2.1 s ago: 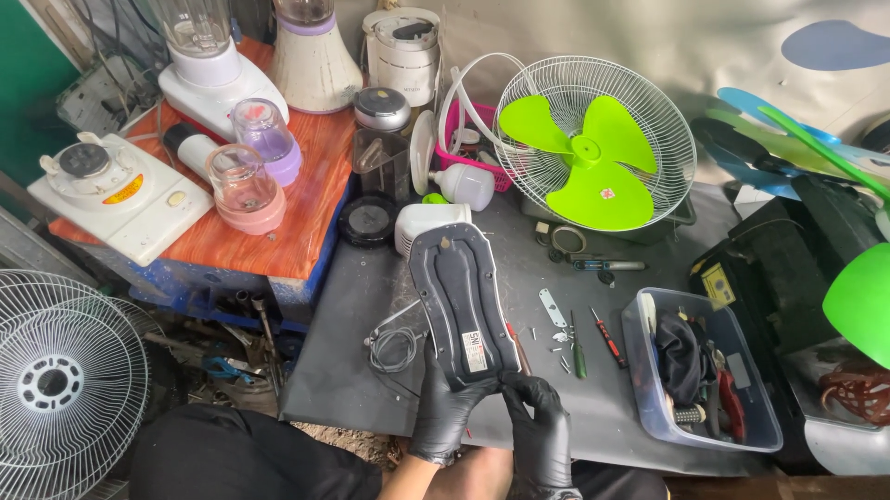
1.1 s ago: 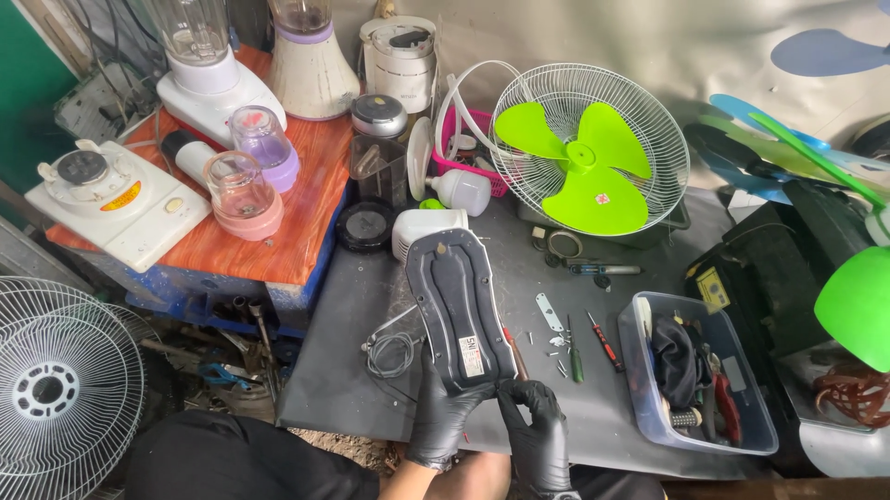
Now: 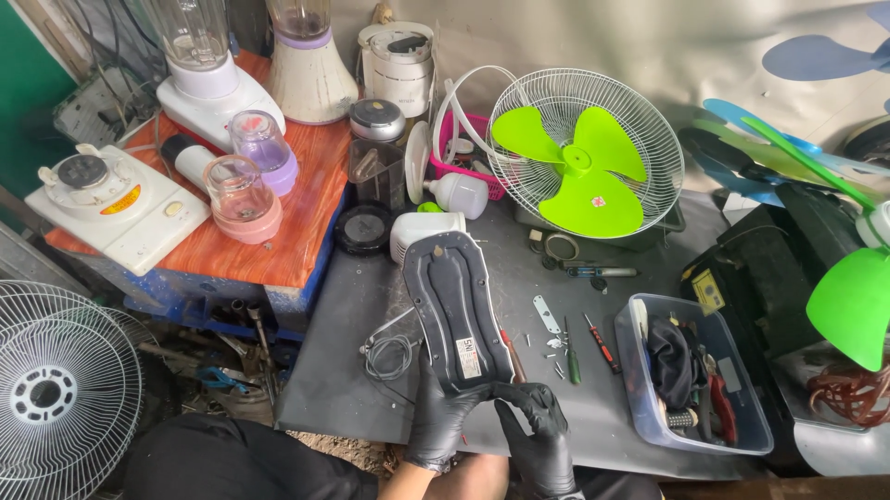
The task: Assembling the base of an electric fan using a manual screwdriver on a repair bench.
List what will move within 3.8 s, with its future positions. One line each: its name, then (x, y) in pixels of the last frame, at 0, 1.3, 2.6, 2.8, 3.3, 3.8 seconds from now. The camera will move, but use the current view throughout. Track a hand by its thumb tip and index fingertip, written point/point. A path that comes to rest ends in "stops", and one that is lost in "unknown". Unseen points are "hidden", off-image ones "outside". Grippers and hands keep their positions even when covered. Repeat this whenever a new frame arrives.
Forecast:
screwdriver with red-brown handle: (512, 353) (532, 350) (562, 430) (561, 432) (541, 432) (514, 412)
left hand: (497, 385)/(443, 329) (487, 383)/(438, 329) (486, 370)/(447, 321) (430, 331)/(468, 318) (429, 335)/(467, 324) (481, 368)/(445, 327)
right hand: (503, 400)/(497, 389) (543, 369)/(547, 359) (571, 434)/(566, 422) (573, 430)/(546, 410) (540, 436)/(550, 423) (518, 441)/(516, 423)

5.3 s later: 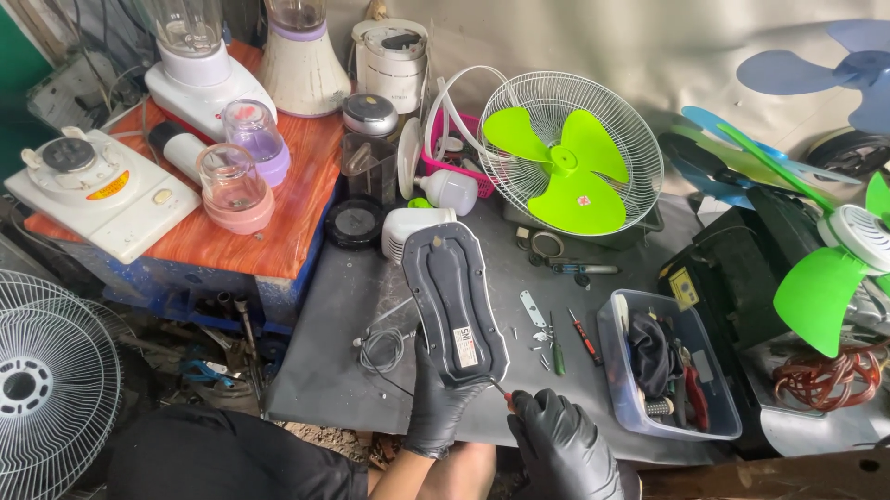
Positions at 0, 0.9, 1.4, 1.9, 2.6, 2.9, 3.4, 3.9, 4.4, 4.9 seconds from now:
fan base with black bottom plate and white motor: (453, 301) (453, 299) (460, 307) (468, 317) (487, 322) (488, 323) (490, 319) (487, 305) (489, 288) (489, 294)
screwdriver with red-brown handle: (508, 399) (565, 344) hidden hidden hidden hidden hidden hidden hidden hidden
coiled grey power cord: (381, 350) (381, 350) (381, 350) (381, 350) (381, 350) (390, 328) (380, 329) (386, 343) (384, 334) (392, 340)
left hand: (475, 357)/(444, 315) (468, 358)/(442, 319) (457, 381)/(429, 329) (473, 392)/(437, 332) (469, 382)/(465, 348) (424, 352)/(427, 322) (436, 357)/(416, 305) (417, 368)/(417, 333) (394, 375)/(405, 362) (373, 339)/(360, 304)
right hand: (519, 411)/(522, 404) (574, 355)/(587, 348) (498, 354)/(515, 345) (506, 357)/(521, 329) (478, 380)/(539, 324) (477, 379)/(537, 321) (468, 373)/(533, 313) (470, 362)/(510, 342) (471, 353)/(512, 332) (468, 353)/(509, 332)

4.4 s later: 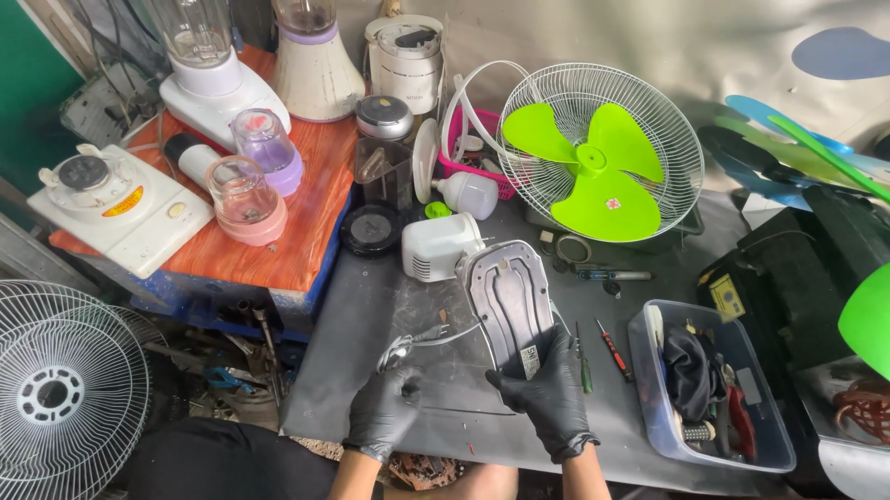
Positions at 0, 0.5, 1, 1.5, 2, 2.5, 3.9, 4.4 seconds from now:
fan base with black bottom plate and white motor: (509, 306) (509, 312) (507, 313) (505, 315) (500, 318) (505, 322) (490, 325) (491, 325)
coiled grey power cord: (399, 350) (405, 360) (419, 375) (429, 337) (444, 306) (455, 296) (462, 293) (478, 286)
left hand: (411, 391)/(422, 377) (387, 357)/(373, 321) (394, 358)/(398, 331) (433, 341)/(446, 329) (444, 301)/(452, 299) (447, 316)/(465, 300) (443, 303)/(471, 284) (478, 287)/(483, 286)
right hand: (489, 376)/(533, 354) (486, 375)/(531, 354) (484, 377)/(527, 360) (484, 382)/(527, 361) (483, 386)/(523, 365) (479, 378)/(539, 345) (448, 338)/(534, 296) (453, 346)/(534, 307)

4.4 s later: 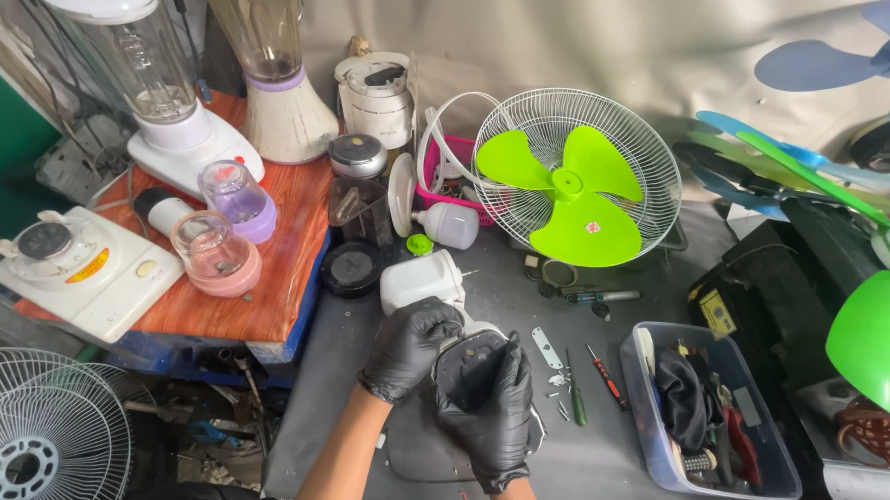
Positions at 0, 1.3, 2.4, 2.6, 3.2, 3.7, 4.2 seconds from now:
fan base with black bottom plate and white motor: (473, 364) (473, 379) (435, 370) (434, 367) (434, 363) (438, 352) (439, 357)
screwdriver with red-brown handle: hidden hidden (523, 409) (523, 409) (517, 390) (552, 398) outside
coiled grey power cord: (448, 333) (383, 306) stops
left hand: (455, 326)/(460, 325) (429, 379)/(413, 386) (431, 420)/(424, 384) (449, 430)/(431, 396) (458, 433)/(433, 398) (457, 433)/(418, 390) (463, 437)/(425, 384)
right hand: (435, 388)/(514, 343) (487, 360)/(491, 347) (464, 373)/(454, 362) (465, 367)/(454, 360) (529, 415)/(528, 381) (563, 415)/(567, 392) outside/(584, 495)

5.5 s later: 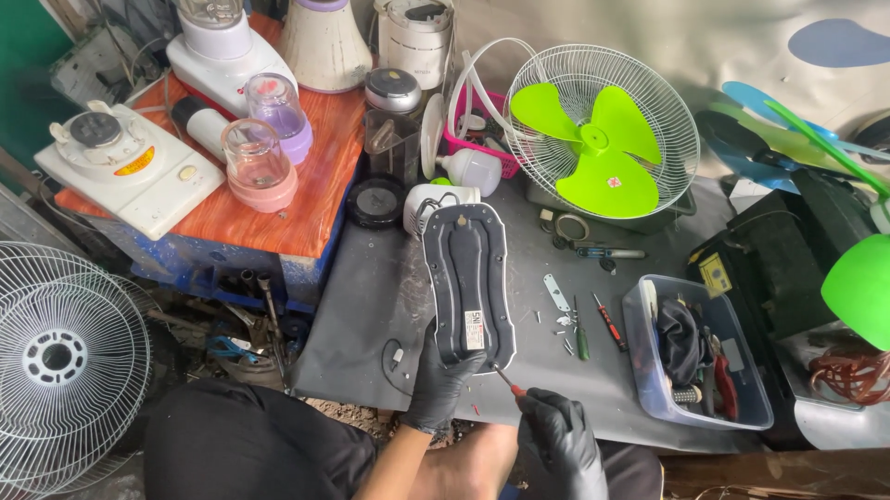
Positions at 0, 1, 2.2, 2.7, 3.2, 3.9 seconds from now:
left hand: (481, 355)/(447, 312) (488, 358)/(450, 319) (491, 360)/(451, 321) (483, 363)/(459, 335) (486, 362)/(463, 337) (493, 368)/(464, 340)
right hand: (527, 416)/(515, 400) (538, 409)/(525, 395) (522, 407)/(534, 412) (524, 418)/(531, 420) (520, 408)/(531, 422) (517, 409)/(519, 422)

